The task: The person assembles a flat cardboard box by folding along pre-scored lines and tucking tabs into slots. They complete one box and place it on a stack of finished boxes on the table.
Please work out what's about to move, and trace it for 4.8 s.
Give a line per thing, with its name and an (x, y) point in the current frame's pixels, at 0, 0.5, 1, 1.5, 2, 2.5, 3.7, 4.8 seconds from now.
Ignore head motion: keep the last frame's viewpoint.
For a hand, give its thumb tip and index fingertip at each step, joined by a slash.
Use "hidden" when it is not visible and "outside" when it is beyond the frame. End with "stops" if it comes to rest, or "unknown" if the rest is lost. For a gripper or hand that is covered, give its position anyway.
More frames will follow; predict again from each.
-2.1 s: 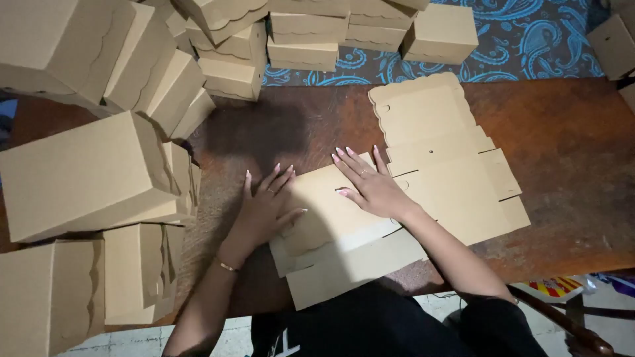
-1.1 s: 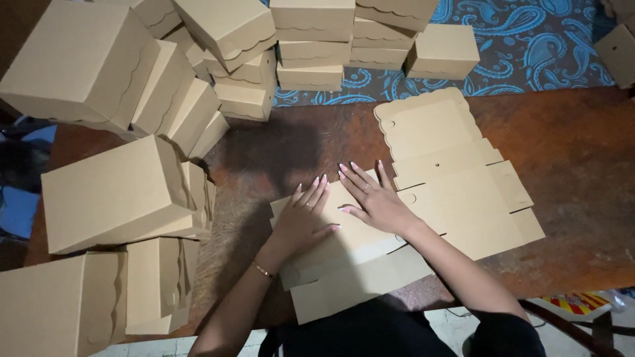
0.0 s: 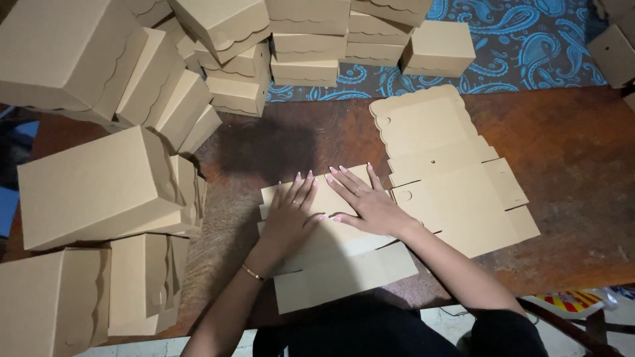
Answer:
cardboard box blank with scalloped edge and white inside: (334, 236) (334, 237) (336, 234) (334, 235) (337, 240) (320, 215) (334, 226) (331, 227)
left hand: (324, 215)/(317, 182) (329, 225)/(316, 184) (315, 267)/(317, 185) (320, 255)/(312, 187) (300, 208)/(307, 194) (277, 177)/(237, 154) (300, 188)/(286, 168) (327, 220)/(307, 178)
right hand: (333, 220)/(327, 183) (331, 218)/(334, 174) (359, 250)/(346, 181) (347, 251)/(343, 176) (367, 193)/(351, 186) (369, 169)/(397, 130) (364, 161)/(371, 140) (325, 216)/(340, 168)

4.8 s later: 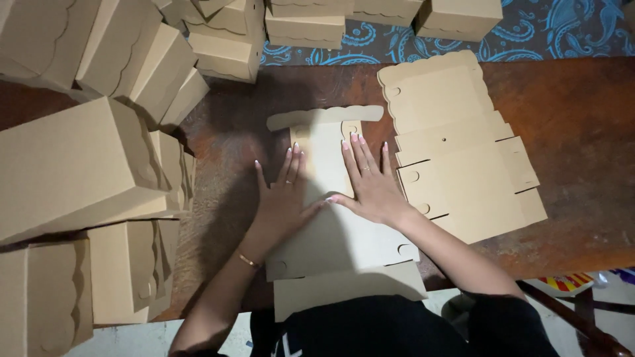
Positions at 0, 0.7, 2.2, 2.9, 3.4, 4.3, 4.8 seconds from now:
cardboard box blank with scalloped edge and white inside: (332, 210) (332, 214) (334, 212) (333, 211) (333, 210) (322, 188) (331, 195)
left hand: (327, 202)/(306, 156) (291, 192)/(277, 164) (310, 179)/(310, 148) (317, 157)/(295, 123) (327, 161)/(319, 124) (263, 211)/(243, 166) (246, 276)/(259, 214)
right hand: (326, 199)/(343, 146) (329, 198)/(345, 149) (345, 148)/(352, 116) (323, 159)/(344, 118) (324, 162)/(343, 117) (399, 207)/(418, 162) (405, 261)/(405, 201)

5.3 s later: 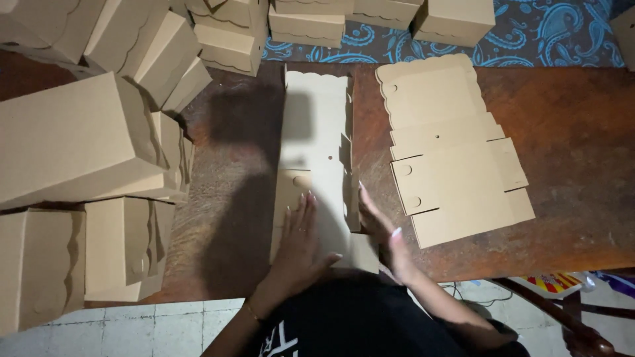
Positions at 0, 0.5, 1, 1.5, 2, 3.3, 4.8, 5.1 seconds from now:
left hand: (342, 255)/(315, 201) (308, 226)/(313, 196) (342, 255)/(316, 199) (343, 258)/(316, 198) (343, 259)/(318, 199) (340, 248)/(325, 191) (345, 246)/(319, 184) (344, 243)/(320, 185)
right hand: (398, 229)/(360, 191) (356, 251)/(342, 199) (312, 275)/(325, 204) (311, 276)/(320, 206) (311, 276)/(318, 206) (333, 226)/(327, 191) (329, 230)/(335, 188) (328, 235)/(333, 189)

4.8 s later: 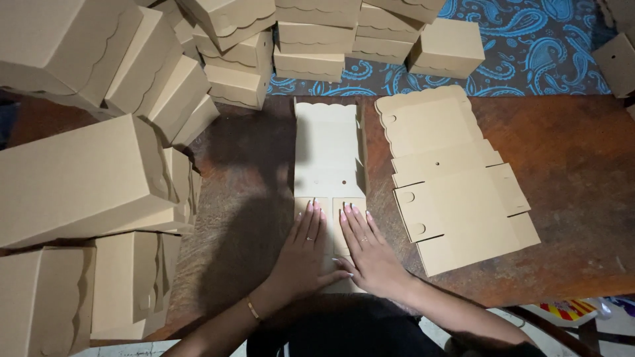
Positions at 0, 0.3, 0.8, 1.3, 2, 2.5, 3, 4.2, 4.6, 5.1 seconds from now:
cardboard box blank with scalloped edge and white inside: (329, 196) (328, 196) (330, 198) (324, 198) (323, 168) (318, 194) (319, 205) (303, 199) (311, 205) (331, 172)
left hand: (352, 276)/(324, 213) (351, 273)/(326, 214) (293, 210)/(300, 195) (301, 123)/(282, 119) (272, 101)/(253, 61) (334, 131)/(325, 102) (345, 141)/(350, 116) (344, 147)/(350, 116) (357, 153)/(343, 117) (284, 119)/(258, 79)
right hand: (336, 259)/(341, 217) (335, 264)/(338, 217) (399, 218)/(397, 178) (348, 128)/(364, 113) (384, 100)/(381, 69) (367, 147)/(370, 148) (374, 138)/(371, 145) (353, 134)/(384, 110) (357, 139)/(356, 108) (413, 100)/(407, 83)

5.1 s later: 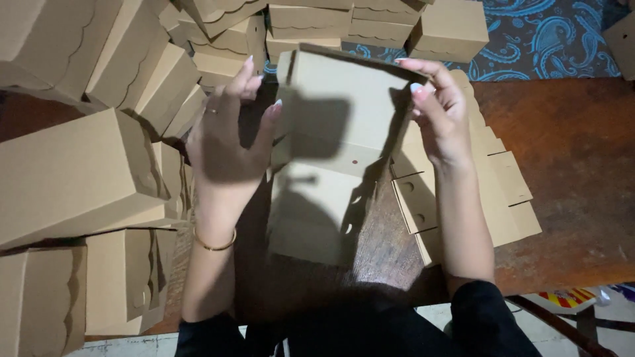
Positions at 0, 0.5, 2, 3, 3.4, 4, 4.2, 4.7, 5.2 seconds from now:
cardboard box blank with scalloped edge and white inside: (327, 164) (341, 179) (354, 216) (348, 222) (346, 224) (348, 222) (349, 221) (344, 207) (327, 201)
left hand: (276, 110)/(246, 67) (290, 107)/(287, 101) (342, 143)/(330, 121) (345, 127)/(333, 89) (347, 133)/(357, 113) (343, 128)/(353, 107) (346, 130)/(352, 110) (323, 112)/(325, 92) (213, 101)/(216, 73)
right hand: (413, 87)/(406, 69) (411, 76)/(427, 70) (373, 135)/(346, 153) (362, 142)/(350, 143) (358, 141)/(352, 141) (359, 138)/(353, 140) (354, 138)/(350, 136) (337, 145)/(326, 117) (448, 101)/(429, 73)

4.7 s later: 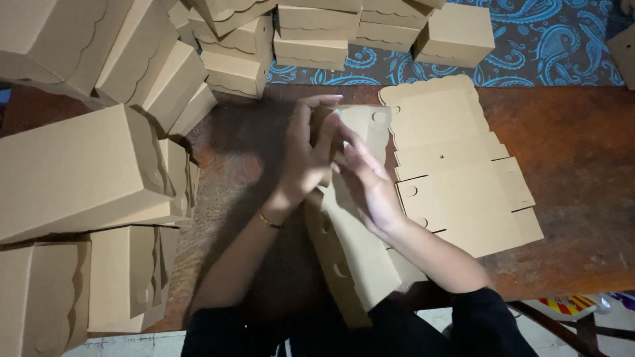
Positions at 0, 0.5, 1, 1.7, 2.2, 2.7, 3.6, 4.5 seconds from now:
cardboard box blank with scalloped edge and white inside: (349, 208) (333, 202) (333, 202) (333, 202) (333, 202) (333, 202) (330, 208) (326, 186)
left hand: (331, 113)/(334, 93) (226, 99)/(230, 71) (301, 148)/(310, 135) (325, 16)/outside (329, 50)/(327, 44) (387, 201)/(362, 182) (357, 183)/(354, 169) (344, 161)/(344, 134)
right hand: (345, 146)/(334, 118) (460, 105)/(440, 77) (366, 174)/(345, 179) (301, 201)/(265, 203) (283, 262)/(256, 270) (404, 152)/(395, 162) (376, 192)/(377, 194) (394, 170)/(390, 174)

